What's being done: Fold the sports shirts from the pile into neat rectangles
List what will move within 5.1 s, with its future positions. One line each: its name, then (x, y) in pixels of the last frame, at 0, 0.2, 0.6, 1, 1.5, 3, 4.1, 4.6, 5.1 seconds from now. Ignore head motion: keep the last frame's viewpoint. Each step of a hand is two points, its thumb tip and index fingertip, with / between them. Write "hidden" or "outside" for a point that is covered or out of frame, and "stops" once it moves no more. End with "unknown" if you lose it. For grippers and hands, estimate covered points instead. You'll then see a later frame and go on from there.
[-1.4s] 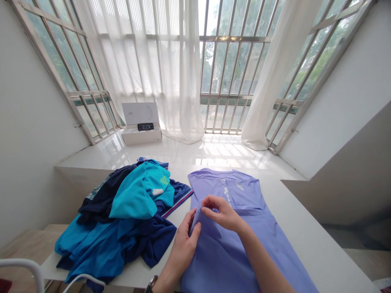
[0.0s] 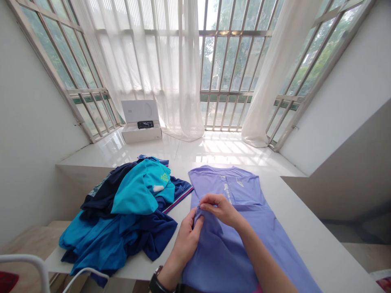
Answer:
lavender sports shirt: (237, 228) (238, 228) (238, 228) (237, 228) (237, 232) (232, 213) (229, 209) stops
left hand: (205, 214)/(208, 207) (201, 211)/(208, 205) (202, 211)/(207, 204) (206, 245)/(204, 226) (195, 277)/(194, 249) (186, 237)/(190, 233) (198, 188)/(200, 189) stops
right hand: (200, 205)/(200, 208) (200, 210)/(203, 207) (201, 209)/(200, 202) (203, 201)/(207, 203) (195, 208)/(197, 208) (197, 192)/(201, 192) (198, 192)/(201, 192) (202, 191)/(201, 188) (205, 192)/(211, 196)

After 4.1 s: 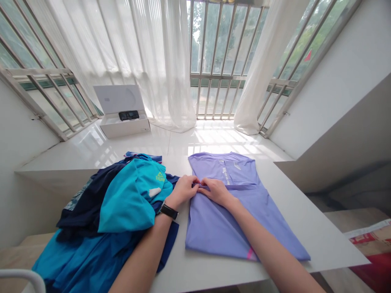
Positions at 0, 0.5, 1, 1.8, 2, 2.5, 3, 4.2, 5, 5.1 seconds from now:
right hand: (198, 189)/(201, 188) (202, 187)/(200, 184) (205, 188)/(212, 191) (206, 187)/(211, 187) (207, 186)/(210, 186) (258, 180)/(256, 182) (259, 193)/(263, 193) (265, 189)/(265, 190) stops

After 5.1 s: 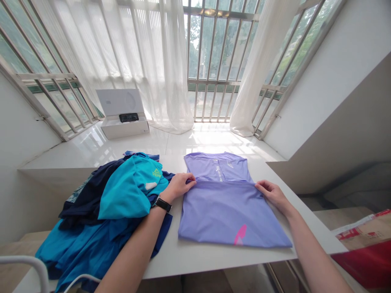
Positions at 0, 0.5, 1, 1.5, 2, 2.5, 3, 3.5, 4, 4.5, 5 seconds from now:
left hand: (196, 182)/(196, 183) (193, 180)/(191, 182) (195, 176)/(196, 175) (209, 200)/(203, 183) (217, 194)/(212, 180) (217, 194)/(214, 181) (219, 198)/(214, 182) (215, 189)/(214, 182) (215, 190)/(214, 189) (213, 185)/(213, 186) (213, 186)/(213, 187)
right hand: (255, 186)/(256, 188) (253, 185)/(256, 189) (259, 182)/(261, 185) (240, 198)/(246, 186) (229, 197)/(230, 182) (226, 193)/(223, 182) (223, 190)/(220, 183) (222, 189)/(222, 189) (230, 188)/(231, 189) (229, 183)/(227, 183) (225, 183)/(226, 187)

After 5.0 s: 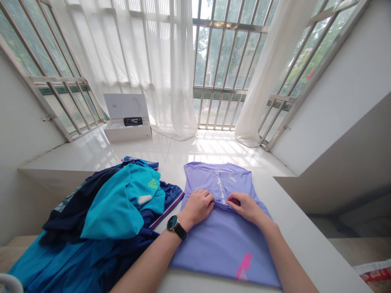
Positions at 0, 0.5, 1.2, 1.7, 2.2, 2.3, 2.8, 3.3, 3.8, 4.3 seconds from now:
left hand: (214, 203)/(214, 203) (215, 203)/(214, 203) (214, 204)/(214, 203) (214, 204)/(215, 204) (214, 202)/(217, 198) (213, 201)/(217, 197) (206, 196)/(212, 193) (203, 196)/(202, 196) (200, 193)/(198, 195) (205, 200)/(206, 192)
right hand: (228, 200)/(229, 204) (224, 191)/(228, 194) (228, 191)/(229, 194) (227, 176)/(224, 178) (226, 171)/(223, 171) (226, 170)/(223, 170) (253, 193)/(250, 193) (258, 204)/(257, 200) (260, 201)/(259, 203) (254, 207)/(251, 199)

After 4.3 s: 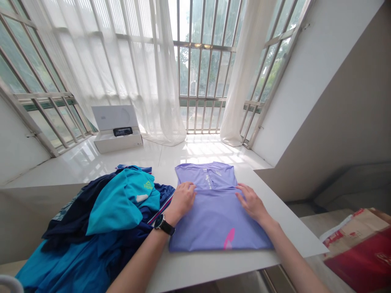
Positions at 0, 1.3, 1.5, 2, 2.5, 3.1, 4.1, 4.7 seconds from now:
lavender sports shirt: (214, 208) (219, 228) (218, 235) (227, 237) (222, 209) (220, 210) (216, 198) (207, 199)
left hand: (196, 193)/(196, 187) outside/(198, 255) (164, 292)/(194, 275) (180, 262)/(184, 262) (189, 187)/(186, 190) (185, 186)/(183, 185) (207, 203)/(200, 201) (208, 212)/(206, 196)
right hand: (237, 194)/(234, 188) (275, 275)/(261, 246) (288, 291)/(271, 266) (315, 260)/(302, 250) (245, 190)/(248, 195) (246, 187)/(249, 191) (206, 184)/(207, 177) (201, 190)/(203, 182)

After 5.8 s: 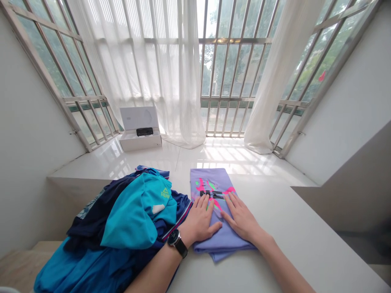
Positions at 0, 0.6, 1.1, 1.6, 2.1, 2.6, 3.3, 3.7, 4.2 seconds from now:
left hand: (222, 224)/(215, 201) (219, 218)/(212, 199) (226, 231)/(220, 205) (230, 236)/(229, 211) (233, 248)/(229, 214) (233, 246)/(227, 214) (223, 242)/(223, 216) (223, 240)/(222, 215) (220, 247)/(214, 232)

